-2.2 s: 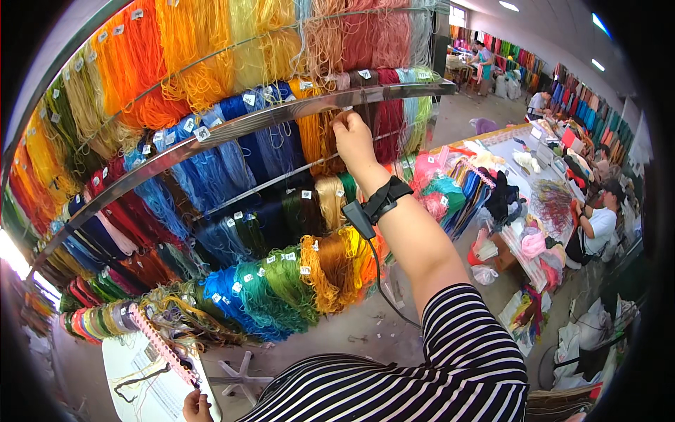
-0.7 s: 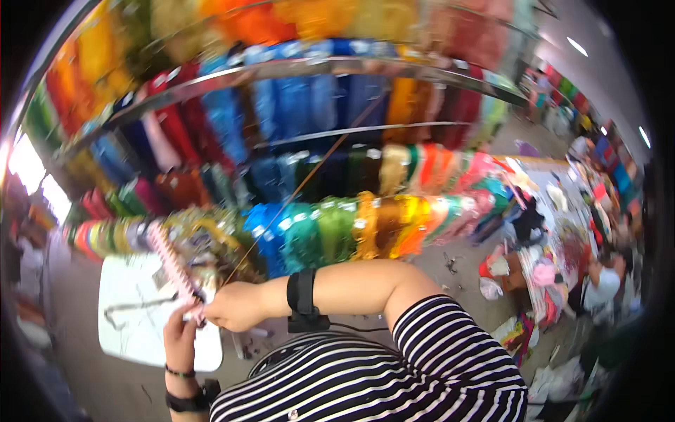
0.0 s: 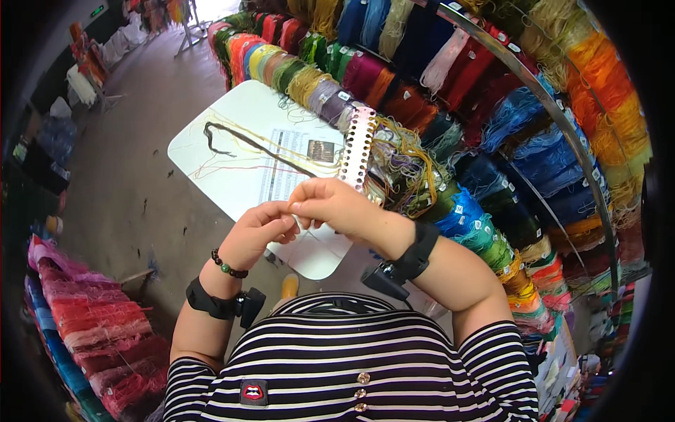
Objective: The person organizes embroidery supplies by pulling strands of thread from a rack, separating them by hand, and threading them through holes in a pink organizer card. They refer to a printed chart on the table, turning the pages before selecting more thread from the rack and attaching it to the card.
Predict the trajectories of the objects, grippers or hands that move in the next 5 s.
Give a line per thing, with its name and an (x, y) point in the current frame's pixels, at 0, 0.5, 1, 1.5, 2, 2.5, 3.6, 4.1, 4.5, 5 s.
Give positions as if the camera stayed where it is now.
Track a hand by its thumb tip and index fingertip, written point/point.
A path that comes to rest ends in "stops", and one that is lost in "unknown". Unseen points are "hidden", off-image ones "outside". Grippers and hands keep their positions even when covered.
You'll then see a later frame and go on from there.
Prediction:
pink thread organizer card: (356, 150) (356, 150) (356, 150) (358, 160) (356, 162) (357, 156) (365, 156) (430, 113) (452, 95) (370, 151)
printed paper chart: (298, 169) (298, 169) (298, 169) (298, 169) (298, 169) (298, 169) (298, 169) (298, 169) (261, 202) (109, 246)
copper-brown thread strand: (294, 214) (346, 231) (336, 228) (335, 206) (340, 191) (335, 188) (279, 191) (335, 186) (390, 220) (283, 221)
left hand: (285, 215)/(299, 213) (343, 236)/(354, 215) (333, 226)/(333, 225) (330, 204)/(329, 204) (334, 191)/(336, 180) (325, 185)/(327, 168) (195, 181)/(200, 174) (244, 209)/(217, 184) (226, 239)/(222, 229) (112, 292)/(108, 290)
right hand: (294, 208)/(292, 212) (358, 219)/(355, 223) (391, 240)/(386, 218) (337, 209)/(336, 216) (349, 195)/(351, 203) (343, 197)/(348, 202) (369, 189)/(367, 189) (440, 137)/(435, 133) (456, 121)/(451, 119) (382, 170)/(393, 171)

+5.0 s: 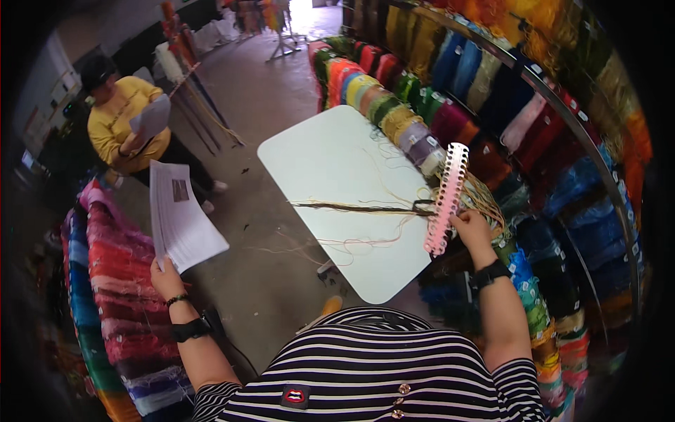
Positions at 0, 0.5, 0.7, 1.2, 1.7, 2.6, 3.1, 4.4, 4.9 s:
printed paper chart: (184, 216) (324, 149) (371, 157) (402, 212) (461, 274) (399, 215) (403, 207) (362, 201) (375, 198)
left hand: (167, 257)/(162, 254) (284, 227)/(281, 210) (323, 232)/(318, 213) (338, 183)/(351, 178) (364, 189)/(378, 176) (355, 181)/(351, 173) (360, 158)/(339, 139) (320, 190)/(318, 164) (355, 208)/(338, 179)
right hand: (453, 218)/(462, 222) (391, 207)/(412, 168) (425, 200)/(430, 187) (473, 236)/(468, 238) (573, 256)/(554, 197) (476, 210)/(448, 204) (445, 219)/(442, 204) (498, 257)/(500, 252) (589, 243)/(592, 239)

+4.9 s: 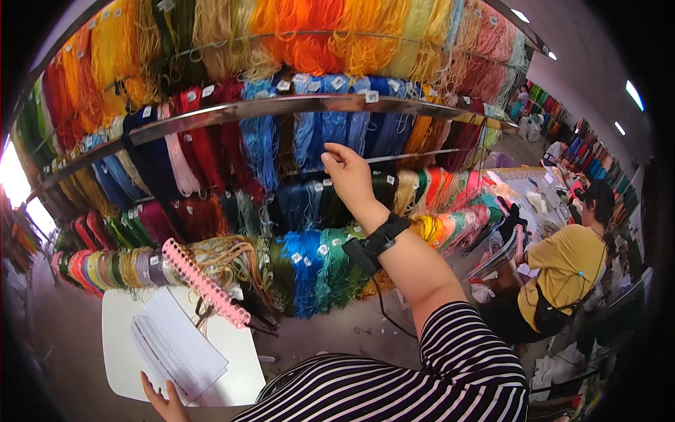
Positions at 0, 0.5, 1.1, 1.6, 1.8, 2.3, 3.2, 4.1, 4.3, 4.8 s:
light blue thread strand: hidden (340, 128) (337, 125) (334, 125) (334, 127) (338, 129) (344, 142) (303, 182) (334, 238) (300, 269)
left hand: (169, 380)/(145, 372) (175, 385)/(153, 381) (179, 382)/(159, 373) (188, 378)/(171, 367) (188, 377)/(172, 366) (191, 375)/(179, 363) (208, 374)/(197, 364) (220, 370)/(212, 359) (225, 365)/(219, 354) (223, 348)/(220, 338)
right hand: (324, 157)/(326, 148) (333, 122)/(333, 118) (331, 115)/(334, 115) (335, 114)/(332, 114) (336, 116)/(331, 115) (344, 121)/(340, 125) (356, 131)/(351, 137) (330, 194)/(331, 194) (335, 270)/(336, 270) (347, 322)/(349, 322)

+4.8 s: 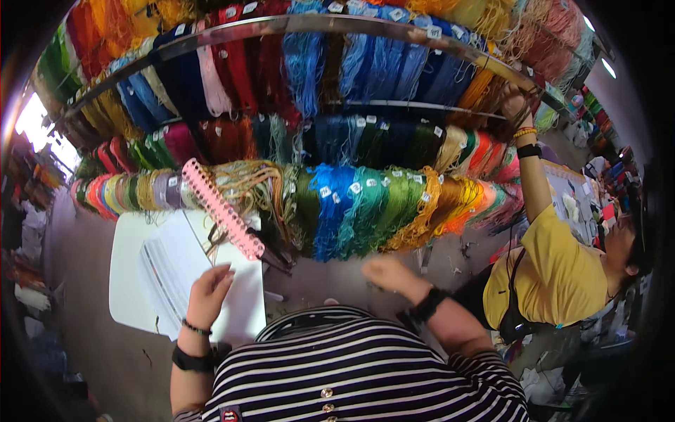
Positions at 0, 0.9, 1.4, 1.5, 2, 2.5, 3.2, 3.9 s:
light blue thread strand: (330, 202) (251, 251) (248, 257) (245, 248) (245, 240) (245, 241) (243, 240) (237, 245)
left hand: (229, 280)/(228, 268) (249, 262)/(250, 258) (240, 261)/(241, 260) (238, 254)/(239, 253) (240, 245)/(237, 237) (241, 246)/(236, 235) (242, 248)/(234, 238) (230, 251)/(223, 241)
right hand: (365, 273)/(367, 273) (248, 244)/(243, 234) (248, 246)/(254, 247) (246, 239)/(254, 240) (248, 239)/(255, 239) (245, 240)/(256, 239) (247, 240)/(256, 239) (244, 245)/(247, 239)

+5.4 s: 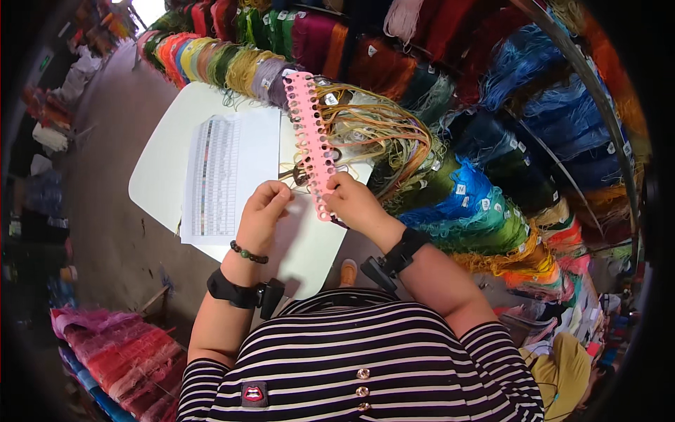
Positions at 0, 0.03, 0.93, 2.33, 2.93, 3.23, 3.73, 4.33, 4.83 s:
pink thread organizer card: (312, 145) (312, 144) (318, 151) (361, 93) stops
light blue thread strand: (301, 192) (303, 192) (303, 184) (256, 217) stops
dark brown thread strands: hidden hidden hidden hidden hidden (534, 87) (535, 92) (546, 113) (551, 112)
left hand: (288, 192)/(289, 195) (287, 190)/(289, 193) (306, 199)/(297, 175) outside outside outside outside (545, 107)/(541, 103) (554, 104)/(550, 106)
right hand: (326, 199)/(332, 190) (327, 199)/(332, 189) (337, 188)/(335, 184) (386, 207)/(387, 205) (425, 195)/(427, 182) (532, 91)/(533, 82) (539, 94)/(534, 94) (552, 119)/(546, 114) (555, 117)/(548, 115)

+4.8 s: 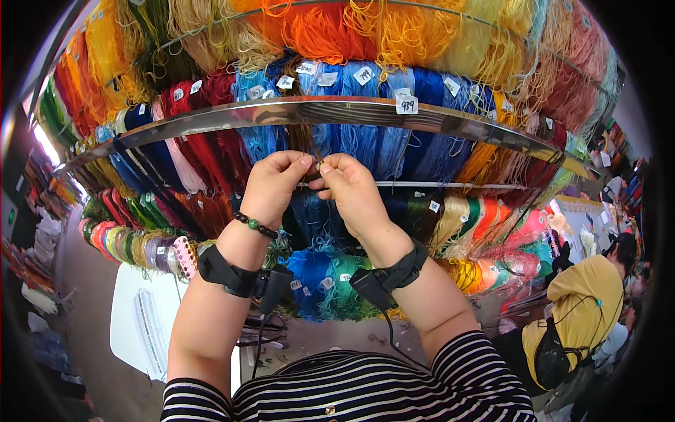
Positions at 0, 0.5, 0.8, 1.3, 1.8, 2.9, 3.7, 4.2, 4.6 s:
dark brown thread strands: (314, 166) (314, 168) (313, 168) (310, 168) (307, 168) (295, 194) (257, 268) outside outside
left hand: (309, 157)/(313, 159) (310, 157)/(313, 160) (306, 159)/(312, 164) (301, 160)/(309, 161) (304, 160)/(309, 162) (290, 223)/(295, 226) (241, 406)/(244, 408) outside outside
right hand: (324, 165)/(317, 168) (320, 167)/(312, 171) (322, 166)/(315, 171) (319, 166)/(312, 171) (314, 169)/(313, 171) (299, 136)/(286, 112) (308, 116)/(284, 98) (239, 322)/(236, 309) outside

